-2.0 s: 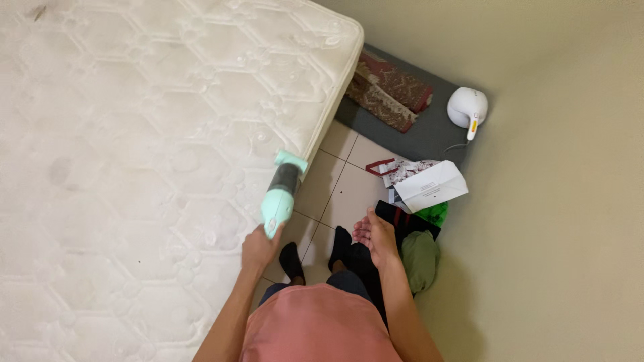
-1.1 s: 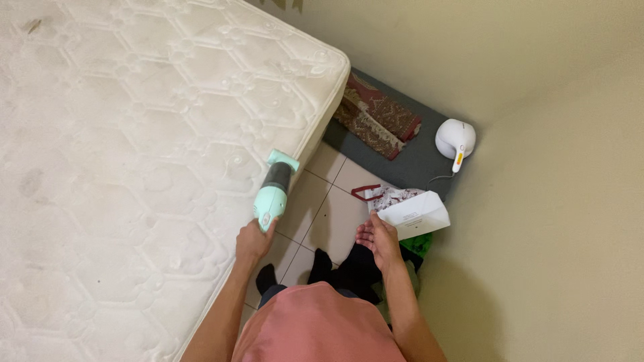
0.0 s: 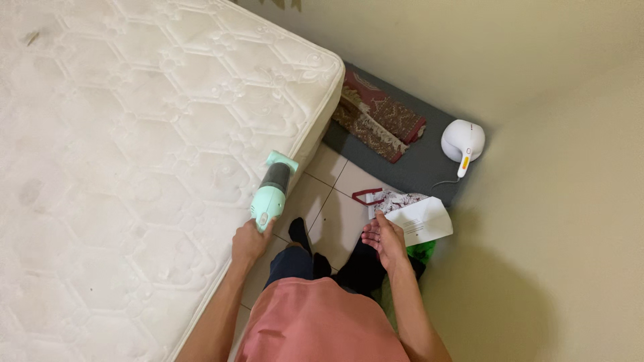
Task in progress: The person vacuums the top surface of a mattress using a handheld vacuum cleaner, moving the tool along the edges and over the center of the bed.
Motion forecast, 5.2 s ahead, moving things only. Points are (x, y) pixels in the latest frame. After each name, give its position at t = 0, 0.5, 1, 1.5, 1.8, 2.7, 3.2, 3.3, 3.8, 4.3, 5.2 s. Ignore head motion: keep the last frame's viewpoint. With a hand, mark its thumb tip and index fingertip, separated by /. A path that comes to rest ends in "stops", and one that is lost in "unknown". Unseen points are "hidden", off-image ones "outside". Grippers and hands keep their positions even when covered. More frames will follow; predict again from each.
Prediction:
mint green handheld vacuum cleaner: (270, 195) (276, 169) (281, 163) (294, 132) (305, 113) (292, 175) (306, 145) (309, 137) (317, 108) (302, 142) (344, 92)
left hand: (274, 219)/(260, 229) (280, 189)/(264, 199) (283, 184)/(271, 194) (298, 153)/(284, 164) (311, 130)/(297, 142) (294, 198)/(281, 210) (309, 167)/(295, 177) (313, 158)/(298, 169) (322, 124)/(305, 139) (307, 162)/(292, 178) (352, 103)/(339, 127)
right hand: (378, 212)/(373, 223) (372, 191)/(365, 202) (361, 179)/(354, 192) (367, 174)/(361, 186) (392, 174)/(385, 186) (381, 148)/(376, 160) (389, 146)/(383, 160) (391, 147)/(384, 160) (399, 151)/(392, 163) (404, 142)/(396, 155) (441, 124)/(436, 137)

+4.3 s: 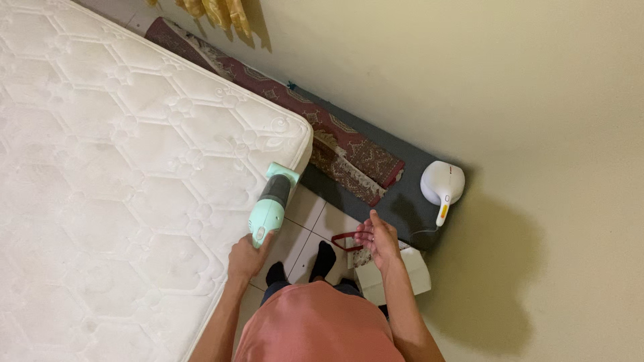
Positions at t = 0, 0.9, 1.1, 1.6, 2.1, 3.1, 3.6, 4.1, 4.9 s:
mint green handheld vacuum cleaner: (270, 208) (313, 156) (317, 159) (314, 146) (328, 126) (354, 109) (365, 105) (359, 100) (349, 87)
left hand: (273, 233)/(259, 245) (321, 169)/(308, 189) (328, 173)/(318, 195) (321, 159)/(316, 187) (339, 135)/(341, 161) (371, 110)/(378, 135) (385, 100)/(392, 122) (378, 95)/(381, 116) (367, 81)/(374, 101)
right hand: (373, 212)/(366, 224) (411, 191)/(406, 204) (413, 178)/(408, 191) (404, 142)/(399, 155) (392, 103)/(389, 118) (402, 21)/(405, 35) (411, 1)/(416, 11) (400, 4)/(406, 15) outside

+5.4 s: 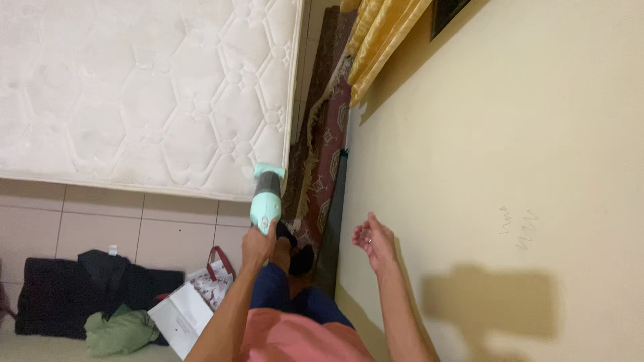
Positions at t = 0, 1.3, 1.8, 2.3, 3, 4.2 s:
mint green handheld vacuum cleaner: (266, 202) (261, 183) (267, 152) (262, 197) (274, 184) (256, 203)
left hand: (273, 221)/(262, 230) (268, 204)/(259, 214) (274, 172)/(265, 184) (267, 218)/(259, 229) (284, 202)/(274, 214) (284, 224)/(289, 225)
right hand: (371, 213)/(365, 225) (332, 169)/(327, 181) (332, 160)/(326, 172) (339, 140)/(337, 153) (345, 132)/(344, 146) (272, 223)/(280, 219)

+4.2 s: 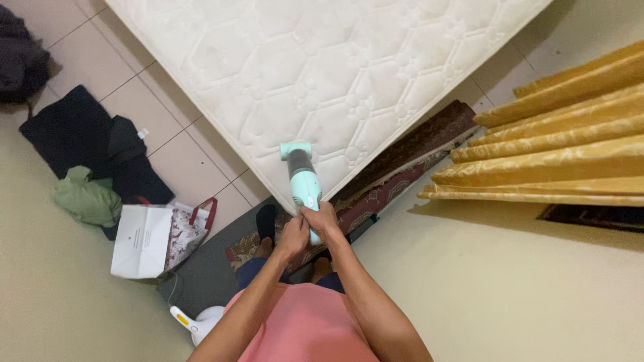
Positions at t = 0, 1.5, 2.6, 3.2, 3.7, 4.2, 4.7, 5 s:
mint green handheld vacuum cleaner: (304, 181) (253, 160) (226, 111) (283, 205) (293, 226) (283, 210) (261, 170) (240, 134)
left hand: (308, 217)/(309, 219) (170, 199)/(182, 200) (159, 198)/(172, 200) (163, 182)/(174, 185) (160, 190)/(172, 192) (150, 191)/(162, 193) (151, 187)/(163, 189) (148, 194)/(161, 195)
right hand: (301, 208)/(307, 209) (252, 184)/(278, 188) (225, 137)/(251, 140) (278, 231)/(299, 236) (287, 252)/(309, 258) (278, 235)/(299, 240) (257, 195)/(280, 200) (242, 160)/(263, 154)

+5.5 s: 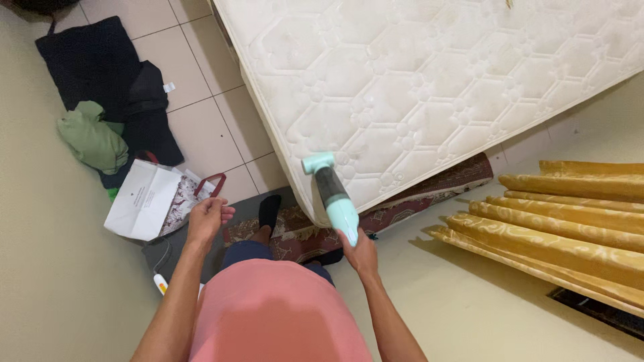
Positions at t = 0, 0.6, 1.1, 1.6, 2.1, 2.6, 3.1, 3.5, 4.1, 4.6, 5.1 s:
mint green handheld vacuum cleaner: (339, 208) (333, 178) (330, 168) (347, 229) (355, 199) (358, 230) (387, 231) (381, 270) (403, 246) (414, 238) (356, 253)
left hand: (219, 199)/(228, 201) (220, 199)/(228, 201) (220, 198)/(229, 201) (229, 191)/(237, 195) (226, 193)/(234, 196) (242, 180)/(248, 184) (277, 177)/(279, 183) (317, 181)/(315, 186) (318, 158)/(316, 164) (333, 122)/(328, 128) (343, 114)/(338, 121)
right hand: (339, 231)/(352, 235) (331, 200)/(349, 205) (325, 191)/(345, 196) (343, 252)/(353, 256) (345, 217)/(351, 233) (352, 247)/(356, 260) (378, 244)/(369, 263) (368, 287)/(359, 298) (388, 253)/(374, 266) (403, 240)/(384, 252) (338, 257)/(324, 267)

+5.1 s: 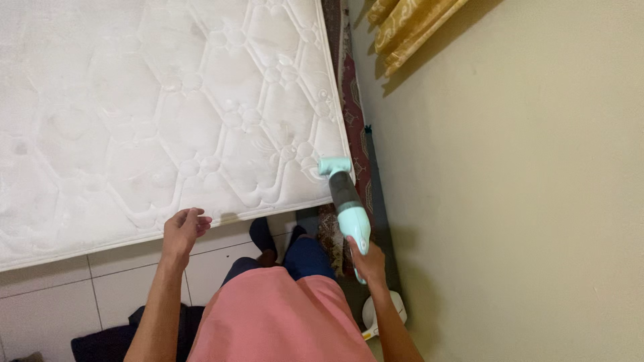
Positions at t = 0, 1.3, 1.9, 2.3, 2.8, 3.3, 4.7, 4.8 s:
mint green handheld vacuum cleaner: (351, 215) (340, 134) (326, 92) (319, 58) (307, 12) outside (339, 173) (342, 186)
left hand: (193, 211)/(203, 212) (181, 193)/(193, 196) (172, 168)/(184, 171) (166, 146)/(179, 151) (167, 132)/(180, 137) (163, 144)/(176, 150) (176, 169)/(187, 174) (177, 169)/(188, 175)
right hand: (349, 238)/(356, 251) (336, 153)/(345, 171) (320, 111)/(328, 132) (312, 75)/(322, 97) (302, 31)/(314, 54) (299, 0)/(312, 22) (331, 194)/(337, 210) (334, 206)/(340, 221)

